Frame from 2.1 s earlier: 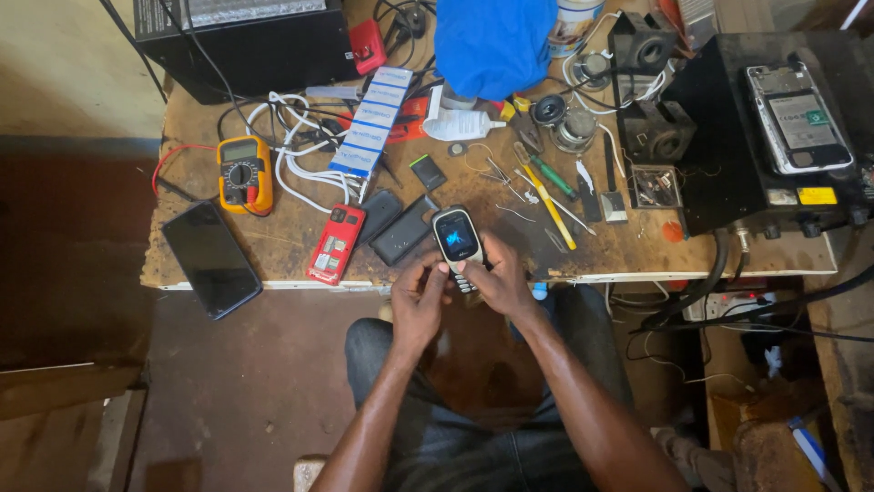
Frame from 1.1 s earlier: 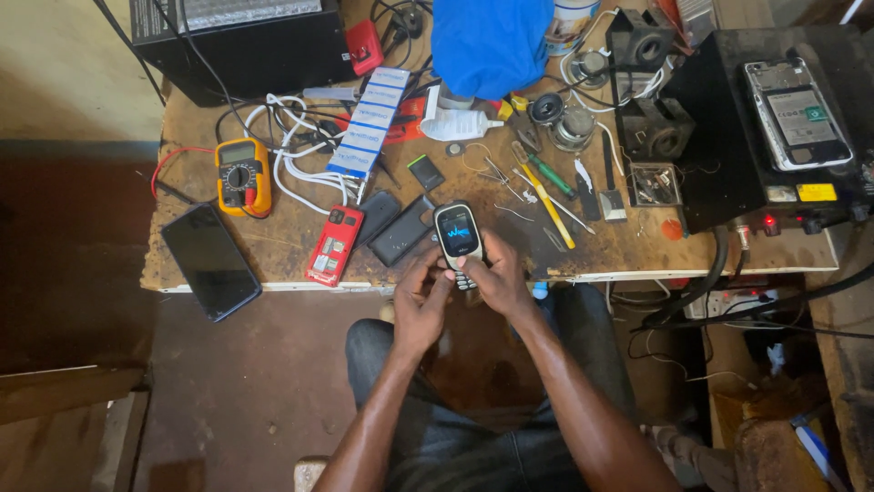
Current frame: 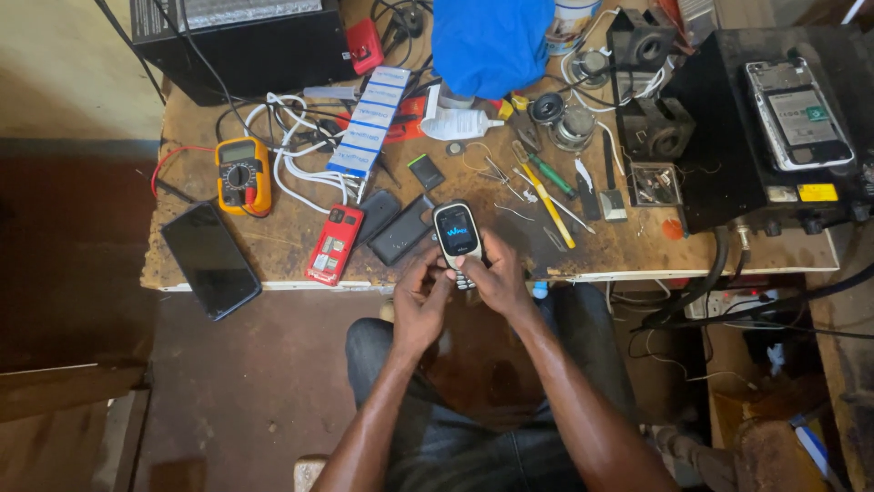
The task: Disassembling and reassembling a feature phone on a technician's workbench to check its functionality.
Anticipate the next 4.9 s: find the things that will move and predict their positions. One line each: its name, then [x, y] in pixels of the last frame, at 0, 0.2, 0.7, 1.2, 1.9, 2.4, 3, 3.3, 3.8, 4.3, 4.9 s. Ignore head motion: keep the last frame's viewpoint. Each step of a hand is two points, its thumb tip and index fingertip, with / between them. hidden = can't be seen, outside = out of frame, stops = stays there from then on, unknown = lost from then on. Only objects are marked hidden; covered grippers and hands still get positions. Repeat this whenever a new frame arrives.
left hand: [452, 271]/[445, 247] [453, 272]/[446, 246] [452, 271]/[446, 246] [453, 270]/[447, 246] [450, 270]/[445, 246] [470, 282]/[445, 231] [476, 283]/[438, 222] [473, 285]/[438, 229] [475, 283]/[437, 225] [475, 284]/[438, 226] [475, 282]/[443, 234]
right hand: [453, 258]/[457, 253] [456, 258]/[459, 252] [454, 258]/[456, 250] [457, 258]/[457, 248] [458, 255]/[458, 249] [464, 254]/[461, 246] [460, 252]/[458, 242] [469, 252]/[462, 245] [472, 247]/[459, 230] [471, 249]/[461, 236] [458, 254]/[466, 244]

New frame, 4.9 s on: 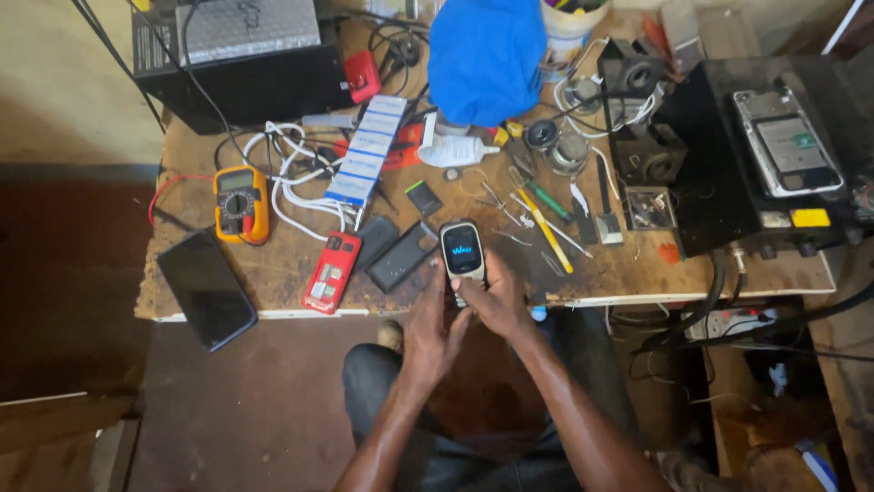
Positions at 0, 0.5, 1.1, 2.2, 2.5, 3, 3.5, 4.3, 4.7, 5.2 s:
right hand: [454, 279]/[463, 268] [458, 282]/[462, 268] [459, 281]/[463, 269] [457, 280]/[462, 268] [475, 265]/[462, 266] [478, 262]/[459, 264] [448, 287]/[457, 269] [467, 277]/[461, 266] stops

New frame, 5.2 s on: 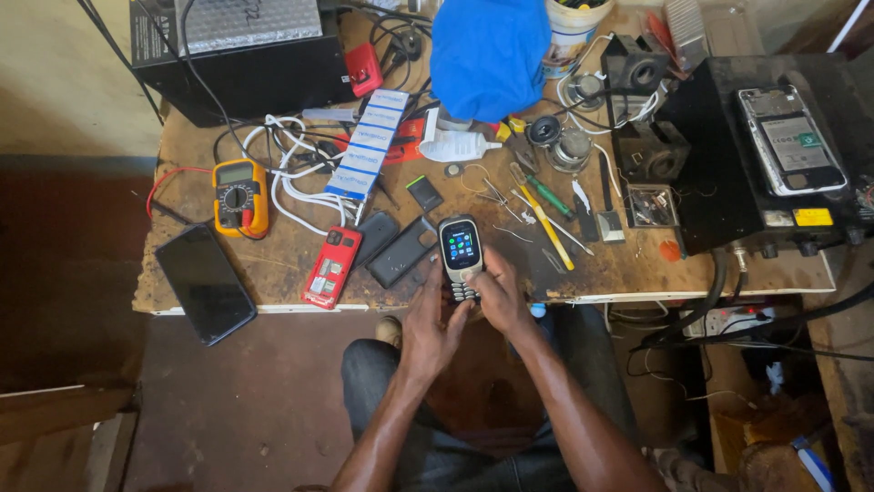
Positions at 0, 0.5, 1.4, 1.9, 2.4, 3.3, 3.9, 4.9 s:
right hand: [471, 278]/[459, 264] [470, 278]/[459, 264] [466, 278]/[459, 263] [465, 278]/[457, 258] [468, 281]/[458, 255] [467, 272]/[457, 256] [465, 274]/[457, 257] [451, 275]/[458, 265]

